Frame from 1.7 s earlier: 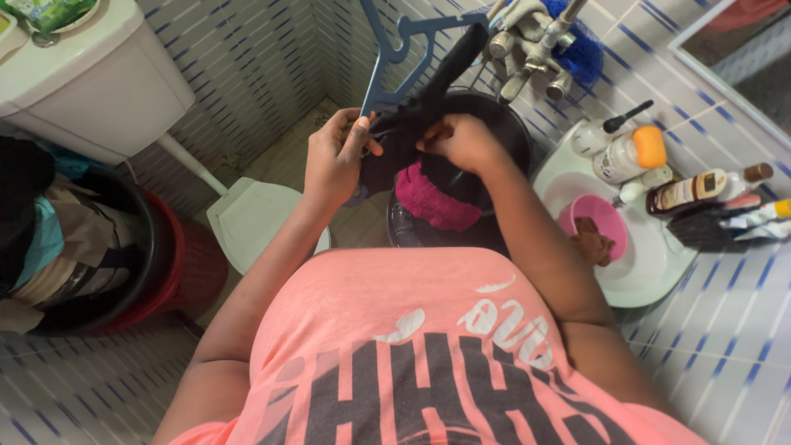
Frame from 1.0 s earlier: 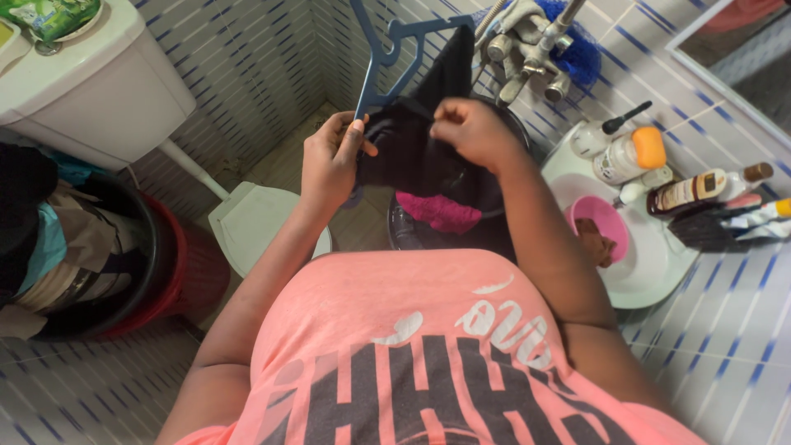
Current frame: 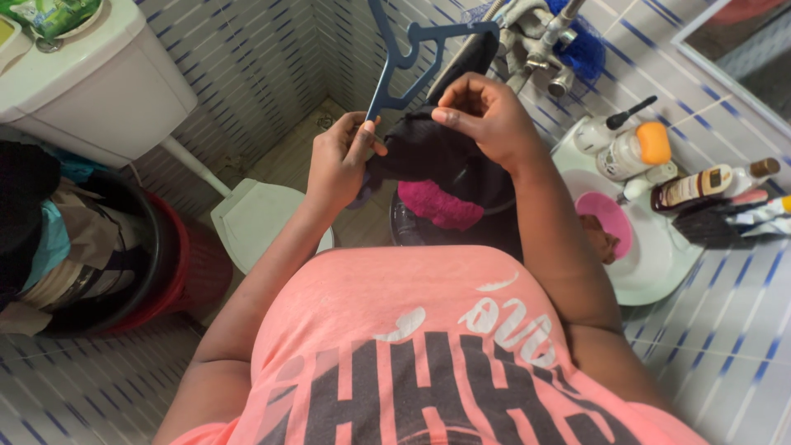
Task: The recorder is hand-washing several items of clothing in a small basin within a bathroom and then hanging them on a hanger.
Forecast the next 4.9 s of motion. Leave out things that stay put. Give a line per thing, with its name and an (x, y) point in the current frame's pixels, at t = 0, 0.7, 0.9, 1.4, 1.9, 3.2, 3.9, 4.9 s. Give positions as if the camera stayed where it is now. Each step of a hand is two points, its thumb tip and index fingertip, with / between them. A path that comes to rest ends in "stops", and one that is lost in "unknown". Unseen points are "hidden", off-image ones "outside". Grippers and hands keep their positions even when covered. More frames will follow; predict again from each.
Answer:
blue plastic hanger: (398, 69) (406, 67) (414, 70) (412, 67) (404, 46) (385, 65) (357, 68) (367, 72)
black garment: (426, 138) (433, 145) (439, 137) (444, 128) (431, 87) (397, 107) (375, 110) (444, 76)
bright pink garment: (439, 204) (439, 204) (439, 204) (439, 204) (439, 204) (439, 204) (467, 162) (350, 137)
left hand: (370, 123)/(376, 122) (374, 124)/(378, 124) (378, 127)/(382, 126) (377, 126)/(382, 125) (373, 112)/(376, 108) (354, 132)/(356, 124) (335, 134)/(335, 126) (337, 131)/(340, 124)
right hand: (440, 114)/(450, 106) (441, 121)/(448, 119) (458, 86)/(467, 88) (481, 83)/(499, 65) (382, 163)/(385, 159) (468, 175)/(485, 186) (485, 113)/(487, 114) (379, 187)/(377, 173)

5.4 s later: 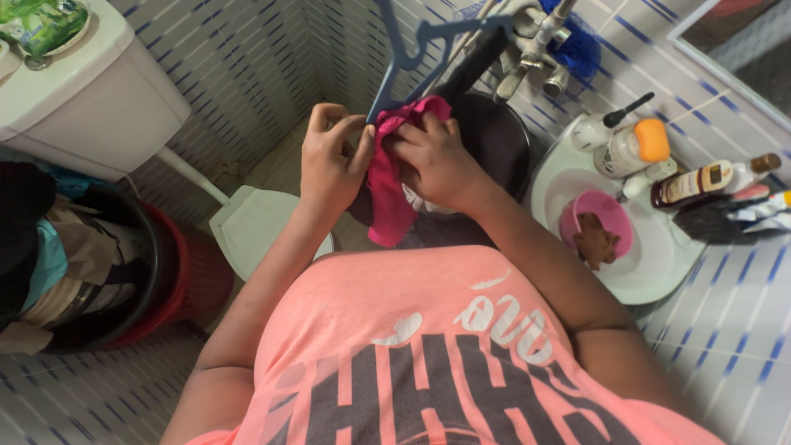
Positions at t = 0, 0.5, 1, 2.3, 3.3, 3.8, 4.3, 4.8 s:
blue plastic hanger: (405, 69) (414, 73) (410, 65) (444, 82) (430, 131) (415, 143) (417, 137) (423, 132)
black garment: (470, 72) (479, 92) (478, 72) (439, 100) (353, 235) (341, 240) (342, 236) (334, 233)
bright pink garment: (389, 167) (385, 170) (401, 150) (438, 166) (416, 205) (414, 198) (423, 193) (421, 193)
left hand: (370, 129)/(366, 119) (376, 136)/(372, 130) (371, 132)/(365, 126) (388, 153)/(385, 136) (378, 150)/(390, 169) (434, 156)/(429, 152) (440, 140)/(437, 147) (446, 114)/(444, 110)
right hand: (401, 172)/(390, 149) (415, 156)/(395, 138) (450, 126)/(462, 105) (505, 61)/(520, 58) (446, 118)/(465, 102) (430, 129)/(449, 112) (432, 129)/(451, 113) (437, 123)/(455, 111)

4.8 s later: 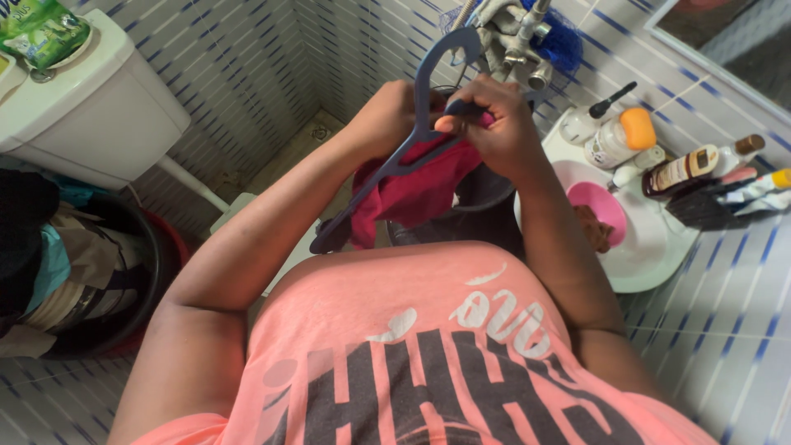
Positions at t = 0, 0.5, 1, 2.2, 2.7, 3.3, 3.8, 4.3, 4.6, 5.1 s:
blue plastic hanger: (421, 136) (439, 143) (443, 152) (490, 79) (481, 88) (489, 89) (468, 112) (461, 100) (457, 95) (454, 81)
black garment: (334, 235) (344, 226) (364, 231) (380, 134) (575, 157) (587, 157) (582, 114) (528, 101) (538, 94) (558, 80)
bright pink garment: (418, 185) (418, 155) (406, 124) (458, 144) (453, 144) (441, 136) (434, 169) (437, 146) (445, 150) (465, 130)
left hand: (444, 119)/(442, 116) (455, 75)/(442, 75) (425, 30)/(413, 28) (367, 118)/(357, 117) (402, 124)/(388, 115) (367, 115)/(365, 118) (406, 157)/(391, 142) (396, 145)/(387, 137) (395, 139)/(385, 133) (389, 131)/(380, 124)
right hand: (435, 127)/(453, 116) (448, 137)/(470, 118) (449, 148)/(470, 134) (517, 72)/(536, 80) (502, 83)/(522, 90) (508, 87)/(531, 93) (480, 103)/(505, 100) (499, 119)/(503, 124) (513, 107)/(518, 114) (556, 92)/(564, 99)

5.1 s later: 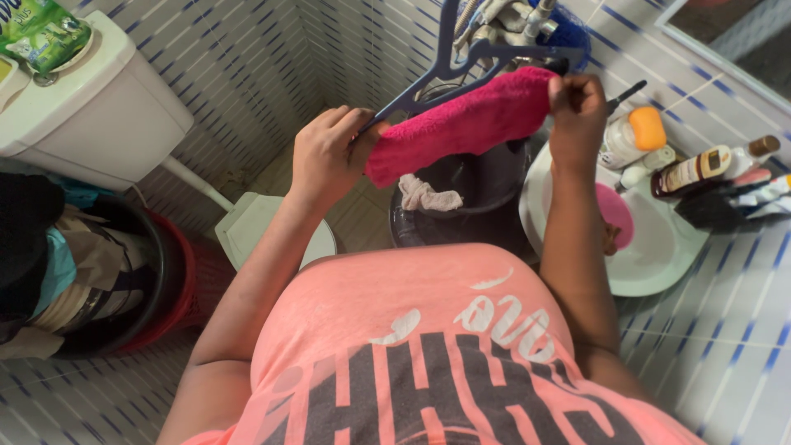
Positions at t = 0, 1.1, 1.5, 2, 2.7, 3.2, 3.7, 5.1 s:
blue plastic hanger: (445, 74) (392, 80) (365, 72) (356, 70) (391, 72) (410, 87) stops
black garment: (551, 68) (502, 68) (468, 51) (456, 38) (335, 195) (338, 202) stops
bright pink garment: (460, 124) (421, 122) (392, 119) (386, 118) (384, 149) (388, 163) (394, 157) (399, 157)
beige garment: (426, 195) (426, 195) (466, 185) (636, 161) (430, 134) (435, 139) (437, 140) (430, 146)
left hand: (382, 128)/(372, 121) (341, 144)/(331, 141) (325, 141)/(313, 140) (321, 138)/(311, 135) (349, 132)/(338, 131) (353, 150)/(351, 137) stops
right hand: (553, 81)/(561, 88) (461, 185)/(473, 188) (481, 163)/(478, 161) (579, 70)/(584, 62) (452, 111)/(458, 85) (451, 113)/(454, 108) (477, 96)/(500, 95) (475, 107)/(485, 96)

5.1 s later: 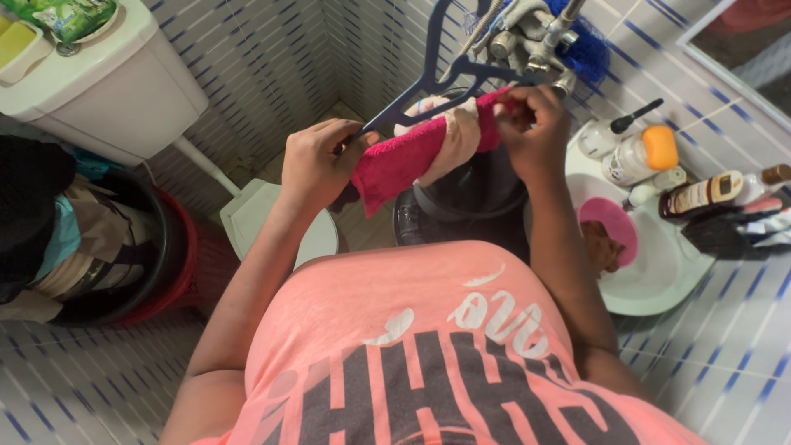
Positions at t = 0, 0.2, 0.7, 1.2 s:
black garment: (347, 195) (514, 89) (344, 192) (348, 194)
beige garment: (455, 133) (451, 142) (504, 131) (496, 122)
right hand: (493, 111)/(503, 101) (464, 148)/(476, 141) (550, 87)/(544, 85) (524, 100)/(541, 87)

